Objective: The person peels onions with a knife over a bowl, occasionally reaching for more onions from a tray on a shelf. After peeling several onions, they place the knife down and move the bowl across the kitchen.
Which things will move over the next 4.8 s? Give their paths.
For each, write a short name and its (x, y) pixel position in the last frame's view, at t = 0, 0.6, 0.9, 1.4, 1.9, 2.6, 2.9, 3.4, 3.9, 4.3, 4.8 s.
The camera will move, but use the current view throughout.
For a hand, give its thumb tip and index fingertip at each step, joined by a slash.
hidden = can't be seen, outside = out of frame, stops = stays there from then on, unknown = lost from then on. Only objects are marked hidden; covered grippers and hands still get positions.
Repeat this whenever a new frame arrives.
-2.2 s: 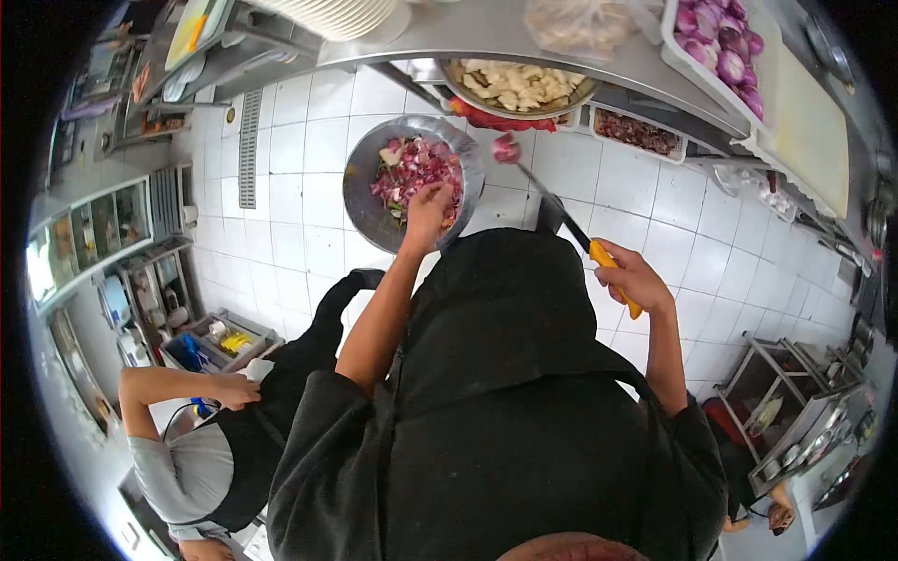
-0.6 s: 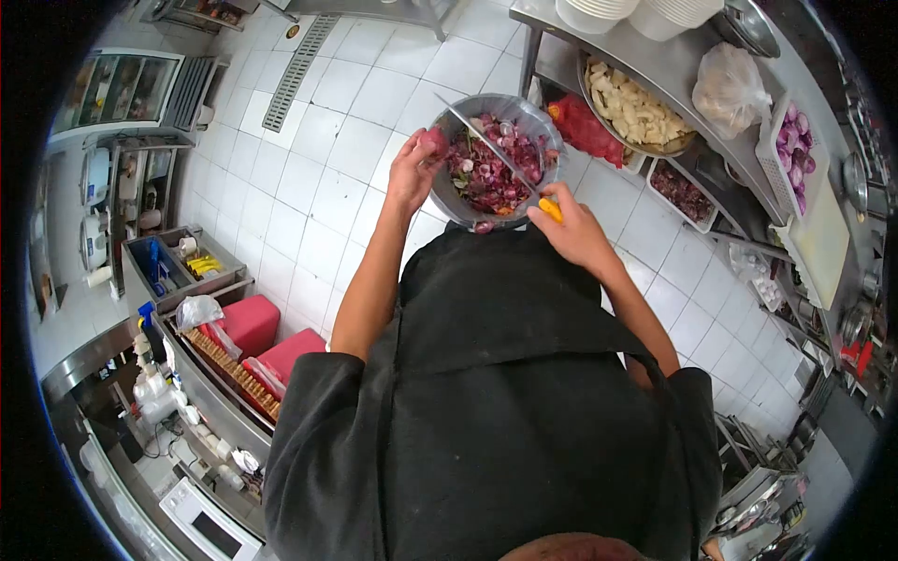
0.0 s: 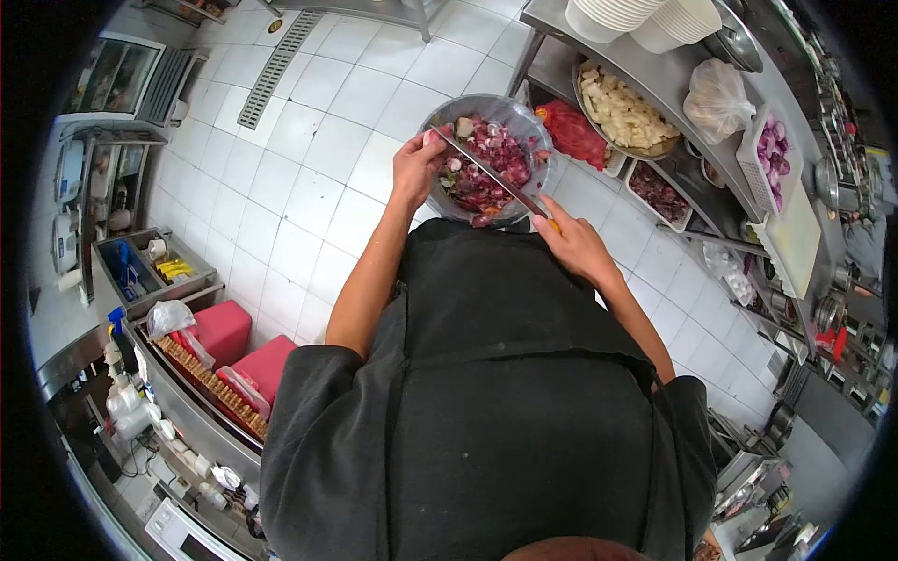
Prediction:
yellow-handled kitchen knife: (502, 181) (498, 166) (484, 156) (493, 146) (493, 148) (494, 142) (491, 143) (490, 137) (485, 136) (494, 136) (468, 153)
red onion: (438, 139) (458, 154) (461, 157) (465, 157) (463, 163) (463, 159) (466, 159) (454, 159) (448, 169) (441, 169) (445, 162)
left hand: (440, 140)/(443, 131) (464, 149)/(468, 147) (469, 161)/(464, 148) (465, 158)/(466, 141) (464, 153)/(462, 143) (461, 150)/(457, 142) (461, 155)/(455, 145) (450, 150)/(450, 142) (442, 162)/(444, 152) (433, 166)/(437, 157) (438, 161)/(441, 150)
right hand: (540, 219)/(547, 200) (528, 197)/(533, 180) (490, 158)/(498, 142) (504, 143)/(505, 180) (501, 146)/(500, 178) (498, 141)/(494, 171) (494, 145)/(488, 167) (495, 137)/(492, 159) (493, 138)/(493, 161) (499, 137)/(502, 162) (479, 162)/(482, 151)

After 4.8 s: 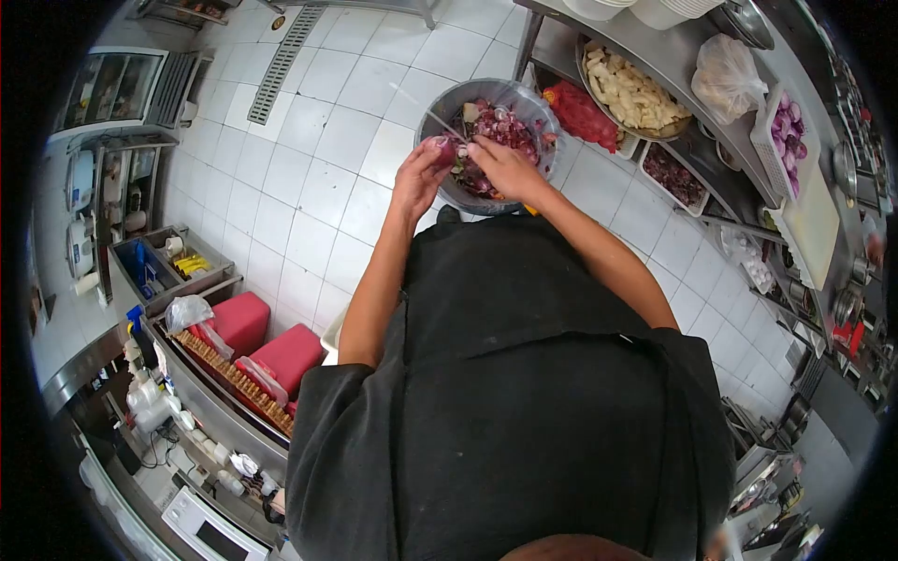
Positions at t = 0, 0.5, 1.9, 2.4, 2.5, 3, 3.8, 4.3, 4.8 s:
yellow-handled kitchen knife: (463, 140) (441, 141) (462, 131) (475, 121) (479, 120) (475, 121) (436, 109) (433, 115) (445, 109)
red onion: (442, 150) (432, 151) (442, 147) (430, 150) (427, 150) (430, 139) (443, 136) (446, 138) (450, 133)
left hand: (434, 150)/(437, 138) (439, 146)/(443, 136) (439, 147)/(443, 134) (422, 152)/(435, 134) (413, 153)/(429, 135) (415, 141)/(430, 135) (430, 127)/(443, 120) (436, 130)/(450, 124) (435, 128)/(451, 123)
right hand: (473, 149)/(479, 137) (461, 162)/(477, 139) (474, 128)/(478, 161) (487, 114)/(491, 147) (487, 114)/(492, 145) (482, 120)/(481, 146) (469, 142)/(480, 111) (467, 144)/(473, 116) (469, 136)/(467, 118)

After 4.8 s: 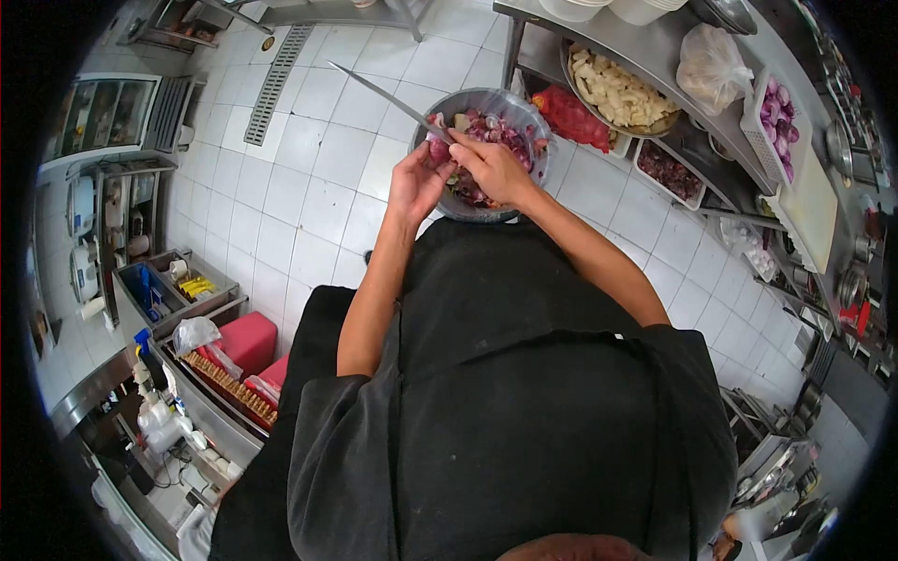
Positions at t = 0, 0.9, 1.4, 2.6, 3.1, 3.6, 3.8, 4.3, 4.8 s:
yellow-handled kitchen knife: (431, 125) (468, 115) (485, 108) (449, 123) (439, 125) (461, 126) (489, 114) (476, 127) (490, 163)
left hand: (423, 143)/(438, 137) (447, 128)/(450, 128) (433, 130)/(449, 133) (455, 143)/(444, 128) (453, 143)/(449, 130) (455, 149)/(442, 131) (456, 162)/(446, 134) (438, 158)/(434, 133) (453, 156)/(456, 143)
right hand: (456, 150)/(454, 131) (487, 123)/(495, 157) (495, 117)/(492, 144) (468, 144)/(478, 128) (463, 152)/(470, 132) (470, 138)/(466, 154) (495, 119)/(492, 147) (476, 129)/(475, 145) (481, 144)/(479, 175)

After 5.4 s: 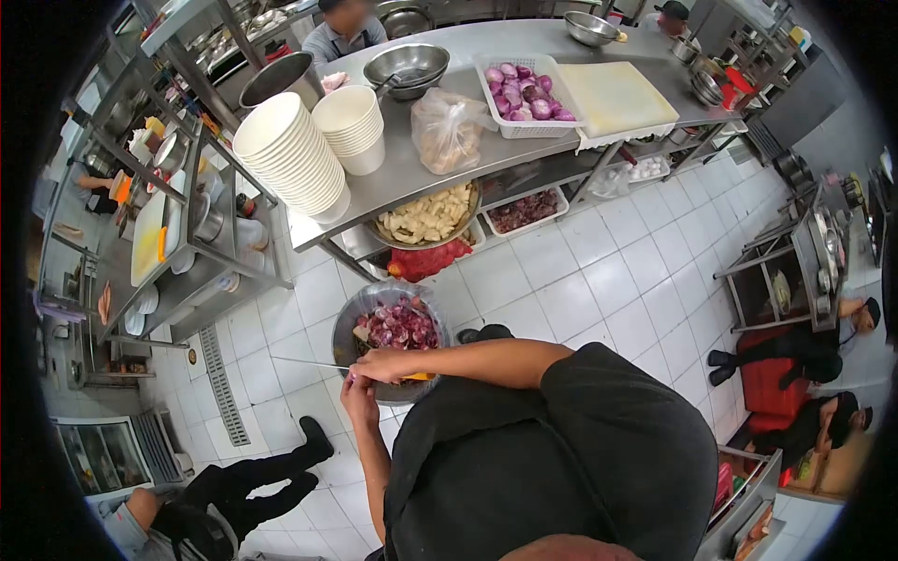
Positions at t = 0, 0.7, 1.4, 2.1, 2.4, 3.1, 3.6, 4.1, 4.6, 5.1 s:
yellow-handled kitchen knife: (348, 367) (346, 371) (344, 370) (319, 354) (317, 369) (318, 365) (336, 361) (332, 362) (348, 347) (331, 352)
red onion: (356, 379) (352, 383) (350, 381) (339, 365) (337, 362) (339, 365) (345, 380) (346, 377) (342, 379) (338, 379)
left hand: (359, 371)/(359, 367) (355, 374)/(349, 373) (360, 374)/(355, 369) (348, 368)/(335, 356) (348, 370)/(337, 355) (352, 370)/(339, 359) (354, 369)/(347, 361) (355, 380)/(341, 368) (347, 386)/(339, 370) (336, 384)/(335, 374)
right hand: (353, 371)/(361, 379) (352, 375)/(358, 375) (352, 372)/(361, 376) (349, 361)/(349, 335) (353, 375)/(350, 348) (353, 374)/(349, 352) (357, 369)/(355, 354) (350, 366)/(352, 355) (353, 346)/(356, 344) (346, 355)/(350, 342)

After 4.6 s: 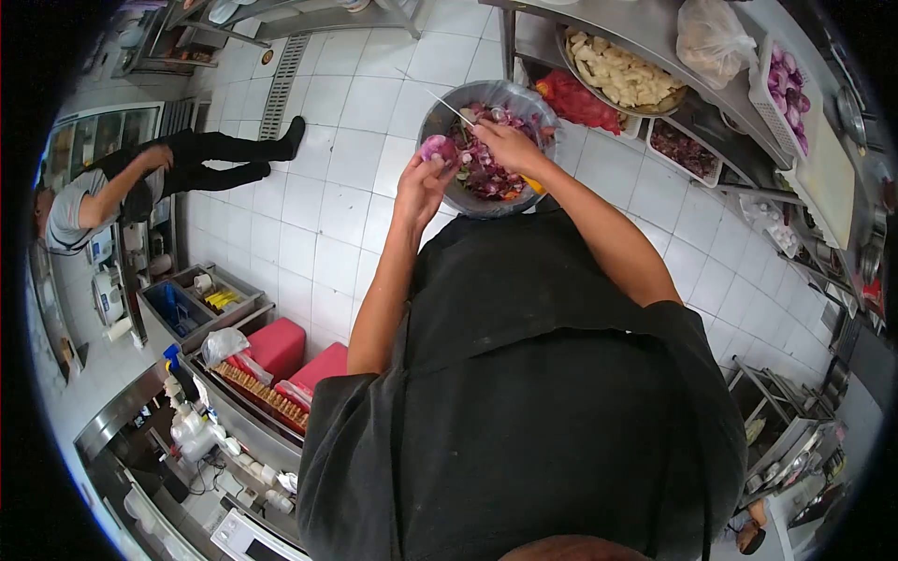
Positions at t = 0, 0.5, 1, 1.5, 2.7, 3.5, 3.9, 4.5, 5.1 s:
yellow-handled kitchen knife: (467, 122) (447, 115) (411, 135) (442, 120) (454, 124) (408, 134) (436, 129) (405, 136) (450, 125)
red onion: (438, 150) (434, 147) (436, 141) (441, 151) (418, 160) (416, 151) (418, 151) (416, 153) (410, 152)
left hand: (439, 161)/(440, 138) (428, 151)/(432, 139) (431, 145)/(440, 133) (440, 154)/(438, 136) (413, 165)/(416, 147) (423, 160)/(411, 140) (418, 162)/(411, 140) (422, 163)/(410, 139) (397, 159)/(407, 146)
right hand: (476, 126)/(475, 126) (465, 130)/(473, 120) (454, 166)/(457, 130) (464, 142)/(464, 129) (454, 129)/(459, 127) (437, 156)/(442, 140) (451, 144)/(451, 150) (436, 159)/(440, 142) (457, 131)/(455, 135)

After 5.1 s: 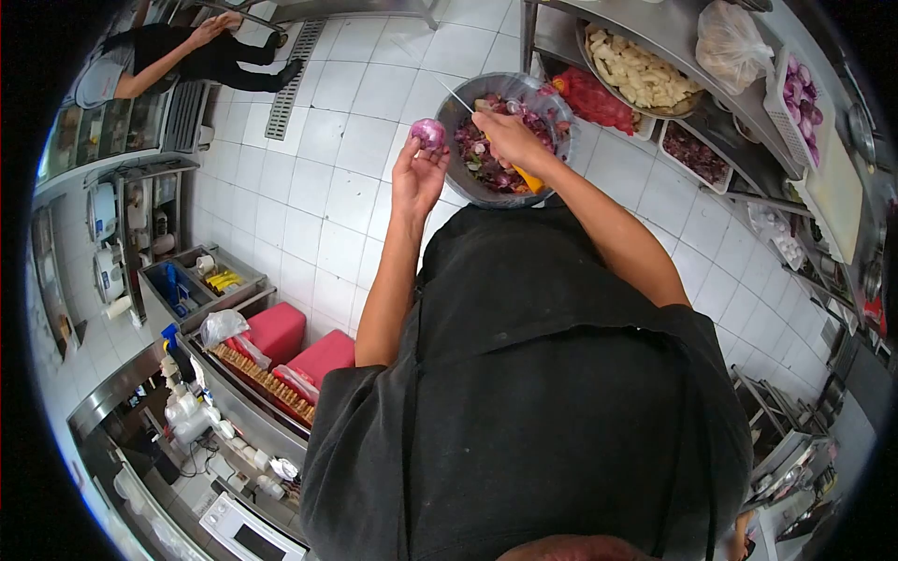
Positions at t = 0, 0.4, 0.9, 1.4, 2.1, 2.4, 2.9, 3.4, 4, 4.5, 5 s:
yellow-handled kitchen knife: (470, 109) (442, 117) (418, 121) (466, 109) (473, 99) (479, 102) (423, 118) (472, 113) (552, 166) (619, 303) (672, 304)
red onion: (428, 135) (432, 138) (435, 134) (430, 140) (424, 139) (414, 142) (434, 137) (422, 133) (426, 177) (529, 165) (805, 138)
left hand: (414, 140)/(424, 129) (431, 145)/(429, 128) (438, 145)/(434, 126) (431, 149)/(429, 129) (407, 144)/(421, 131) (400, 147)/(410, 136) (439, 142)/(430, 126) (409, 140)/(423, 125) (420, 163)/(425, 163) (537, 157)/(535, 145) (813, 130)/(811, 131)
right hand: (477, 116)/(474, 121) (458, 130)/(466, 114) (450, 146)/(458, 123) (473, 116)/(475, 140) (484, 105)/(481, 134) (488, 108)/(482, 130) (456, 141)/(466, 125) (482, 121)/(477, 139) (548, 161)/(560, 155) (614, 306)/(622, 311) (672, 300)/(665, 306)

